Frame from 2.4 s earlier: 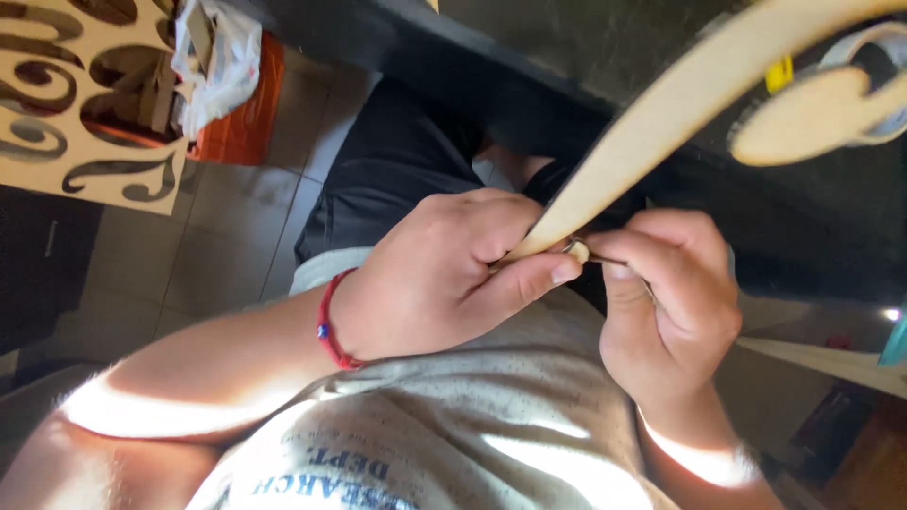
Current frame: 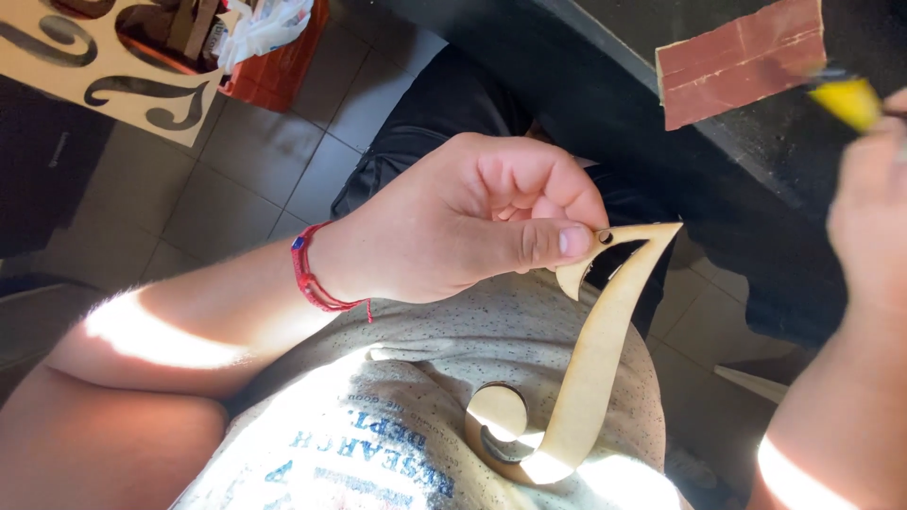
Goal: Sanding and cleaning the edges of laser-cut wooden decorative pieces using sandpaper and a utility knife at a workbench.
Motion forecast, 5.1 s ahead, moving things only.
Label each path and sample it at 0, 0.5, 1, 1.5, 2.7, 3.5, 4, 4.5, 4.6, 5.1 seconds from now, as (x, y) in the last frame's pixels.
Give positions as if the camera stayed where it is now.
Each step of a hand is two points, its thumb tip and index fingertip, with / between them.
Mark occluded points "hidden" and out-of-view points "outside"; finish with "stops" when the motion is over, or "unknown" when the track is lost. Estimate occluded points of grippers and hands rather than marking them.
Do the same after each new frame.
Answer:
curved laser-cut wooden letter: (595, 361) (602, 366) (600, 371) (604, 378) (588, 384) (593, 394) (595, 394) (599, 396) stops
yellow utility knife: hidden (769, 179) (804, 227) (627, 278) hidden hidden hidden hidden hidden (658, 319)
left hand: (590, 248)/(593, 252) (594, 250)/(598, 252) (586, 257)/(610, 246) (594, 257)/(612, 253) (579, 273)/(594, 270) (586, 284)/(608, 281) (590, 288)/(608, 287) (583, 296)/(604, 289) (587, 301)/(609, 292) (593, 296)/(604, 287)

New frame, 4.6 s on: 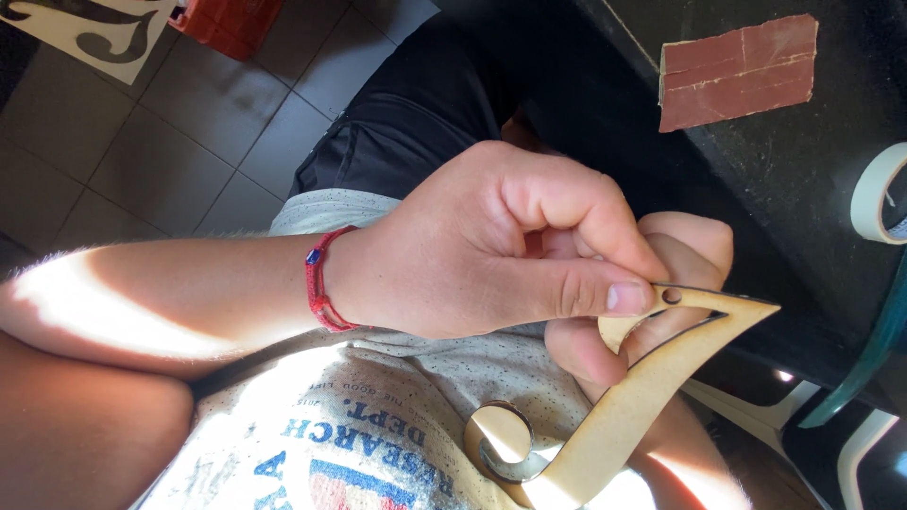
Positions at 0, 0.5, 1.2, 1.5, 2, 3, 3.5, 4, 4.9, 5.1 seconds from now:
curved laser-cut wooden letter: (633, 404) (639, 399) (625, 403) (618, 398) (616, 403) (593, 335) (772, 145) (575, 141) (578, 272) (580, 274)
yellow utility knife: hidden (660, 320) hidden hidden hidden (761, 293) (725, 320) (828, 347) (704, 335) (709, 337)
left hand: (626, 303)/(648, 295) (636, 299)/(644, 290) (627, 305)/(645, 298) (625, 300)/(633, 296) (624, 304)/(634, 299) (623, 320)/(665, 233) (704, 264)/(672, 266) (695, 265)/(698, 248) (668, 222)/(719, 207) (666, 217)/(715, 207)
right hand: (596, 237)/(616, 290) (625, 299)/(650, 311) (595, 271)/(624, 263) (628, 224)/(651, 232) (556, 305)/(557, 251) (750, 264)/(743, 252) (696, 292)/(681, 291) (888, 350)/(810, 290) (713, 269)/(664, 322) (715, 267)/(677, 321)

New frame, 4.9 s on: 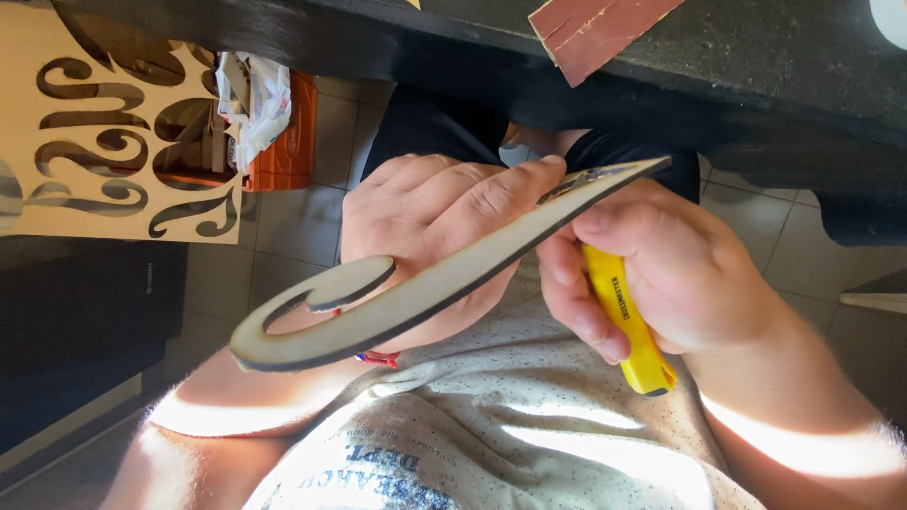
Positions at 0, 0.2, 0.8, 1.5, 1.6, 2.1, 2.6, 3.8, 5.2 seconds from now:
curved laser-cut wooden letter: (446, 280) (451, 282) (468, 310) (483, 294) (482, 282) (486, 301) (486, 303) (489, 312) (538, 156)
yellow utility knife: (612, 290) (614, 291) (612, 280) (642, 276) (635, 285) (624, 282) (627, 290) (629, 290) (637, 317)
left hand: (516, 201)/(556, 165) (512, 197)/(551, 167) (527, 229)/(534, 173) (526, 214)/(529, 188) (529, 212)/(527, 186) (537, 247)/(542, 178) (536, 234)/(544, 180) (544, 241)/(541, 190) (501, 182)/(571, 139)
right hand: (585, 223)/(574, 291) (585, 221)/(581, 286) (583, 208)/(565, 261) (582, 202)/(603, 267) (584, 209)/(574, 254) (582, 215)/(569, 258) (585, 216)/(558, 251) (584, 216)/(565, 257) (583, 315)/(598, 317)

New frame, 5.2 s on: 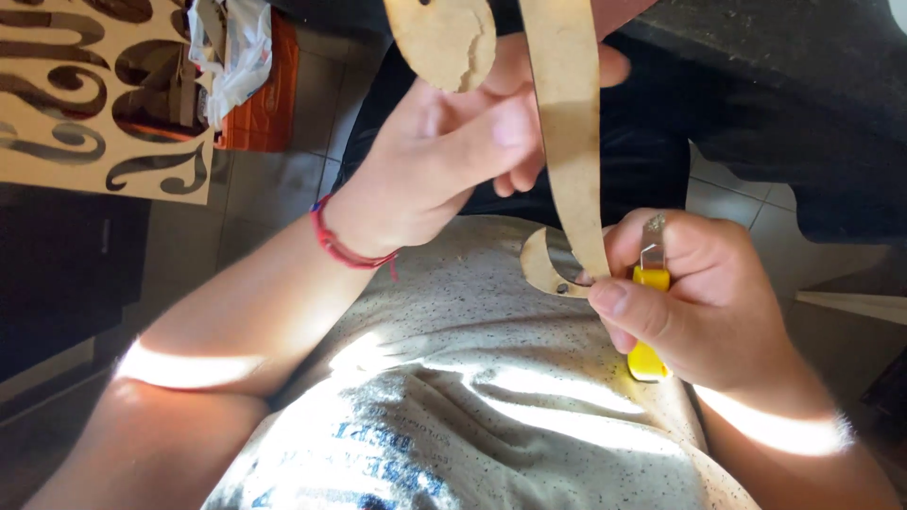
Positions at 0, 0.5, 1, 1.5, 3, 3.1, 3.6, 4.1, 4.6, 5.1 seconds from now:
curved laser-cut wooden letter: (567, 106) (577, 108) (610, 109) (620, 113) (538, 112) (547, 104) (583, 121) (566, 133) (567, 160) (553, 164)
yellow utility knife: (651, 290) (618, 289) (583, 287) (585, 297) (587, 294) (630, 272) (610, 301) (675, 254) (646, 300) (658, 306)
left hand: (540, 122)/(607, 88) (579, 129)/(643, 106) (608, 158)/(669, 64) (611, 151)/(669, 29) (573, 129)/(507, 185) (584, 132)/(529, 144) (590, 175)/(600, 151) (588, 169)/(578, 178) (591, 205)/(597, 219) (588, 212)/(590, 216)
right hand: (595, 287)/(607, 290) (611, 298)/(577, 263) (591, 407)/(564, 275) (603, 359)/(584, 298) (616, 370)/(568, 294) (646, 331)/(598, 281) (646, 277)/(603, 289) (682, 265)/(650, 231) (749, 421)/(685, 321) (742, 411)/(659, 331)

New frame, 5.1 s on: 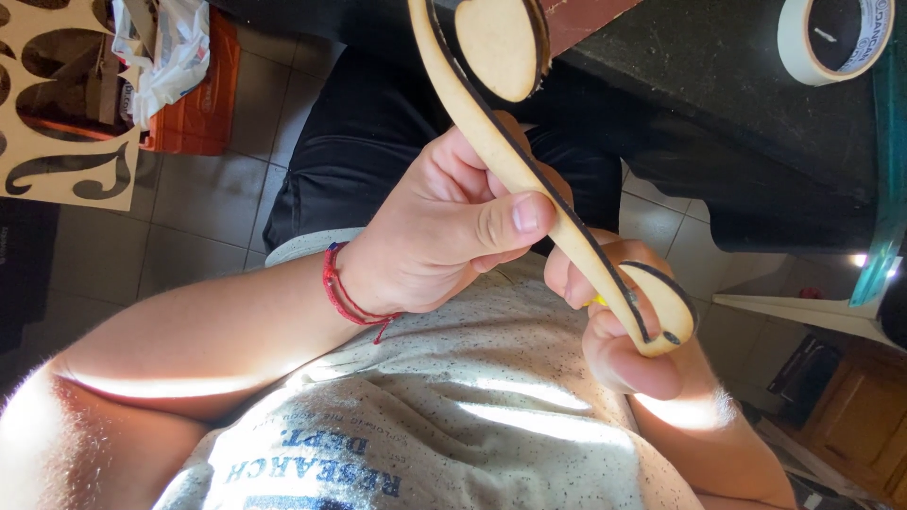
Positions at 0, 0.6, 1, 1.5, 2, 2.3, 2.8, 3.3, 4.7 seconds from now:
curved laser-cut wooden letter: (510, 167) (506, 156) (508, 165) (543, 217) (554, 257) (540, 289) (538, 90) (519, 114) (523, 136)
yellow utility knife: (599, 300) (593, 277) (589, 262) (584, 243) (772, 214) (757, 214) (647, 243) (568, 241) (545, 241)
left hand: (541, 210)/(542, 215) (532, 196)/(535, 192) (530, 217)/(522, 223) (528, 199)/(538, 258) (552, 241)/(536, 294) (545, 242)/(538, 301) (522, 156)/(502, 156) (498, 131)/(486, 199) (515, 163)/(511, 227)
right hand: (670, 389)/(601, 322) (594, 334)/(588, 297) (601, 225)/(618, 229) (609, 238)/(596, 219) (759, 209)/(736, 98) (734, 245)/(690, 162) (672, 193)/(643, 218) (560, 246)/(530, 229) (528, 325)/(537, 226)

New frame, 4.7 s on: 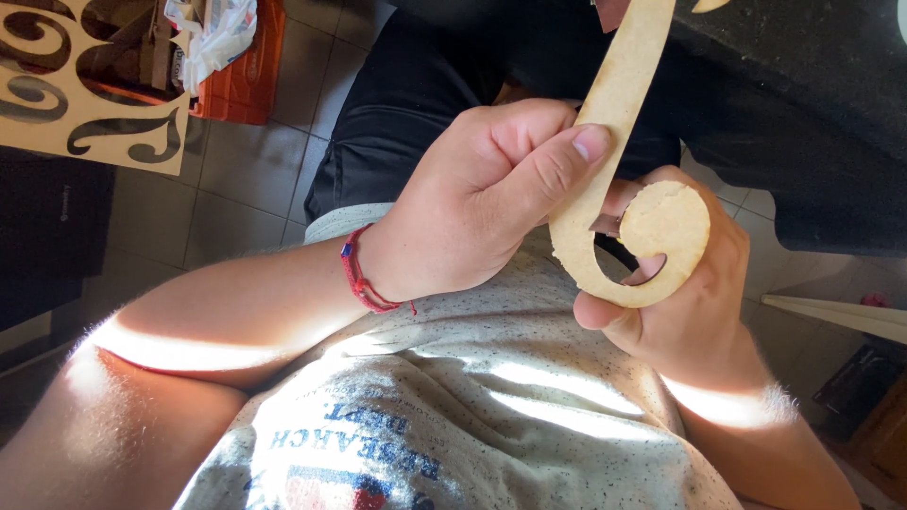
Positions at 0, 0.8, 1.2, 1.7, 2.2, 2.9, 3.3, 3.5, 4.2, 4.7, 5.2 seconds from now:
curved laser-cut wooden letter: (612, 106) (649, 149) (627, 162) (519, 205) (507, 247) (538, 285) (542, 266) (540, 273) (530, 283) (546, 286) (547, 284)
yellow utility knife: (609, 227) (598, 298) (759, 244) (824, 285) (755, 283) (624, 275) (643, 222) (642, 221) (640, 218) (653, 218) (657, 219)
left hand: (601, 137)/(584, 210) (631, 169)/(572, 237) (608, 163)/(567, 225) (613, 275)/(616, 255) (628, 243)/(642, 212) (622, 258)/(663, 187) (655, 251)/(641, 254) (646, 256)/(650, 236) (618, 255)/(637, 203) (622, 255)/(643, 212) (627, 252)/(644, 213)
right hand: (586, 317)/(599, 210) (557, 359)/(610, 281) (637, 237)/(687, 196) (744, 250)/(722, 219) (734, 281)/(699, 267) (657, 253)/(616, 289) (651, 245)/(613, 290) (643, 249)/(613, 297) (657, 229)/(652, 256) (672, 224)/(671, 254) (672, 221)/(714, 274)

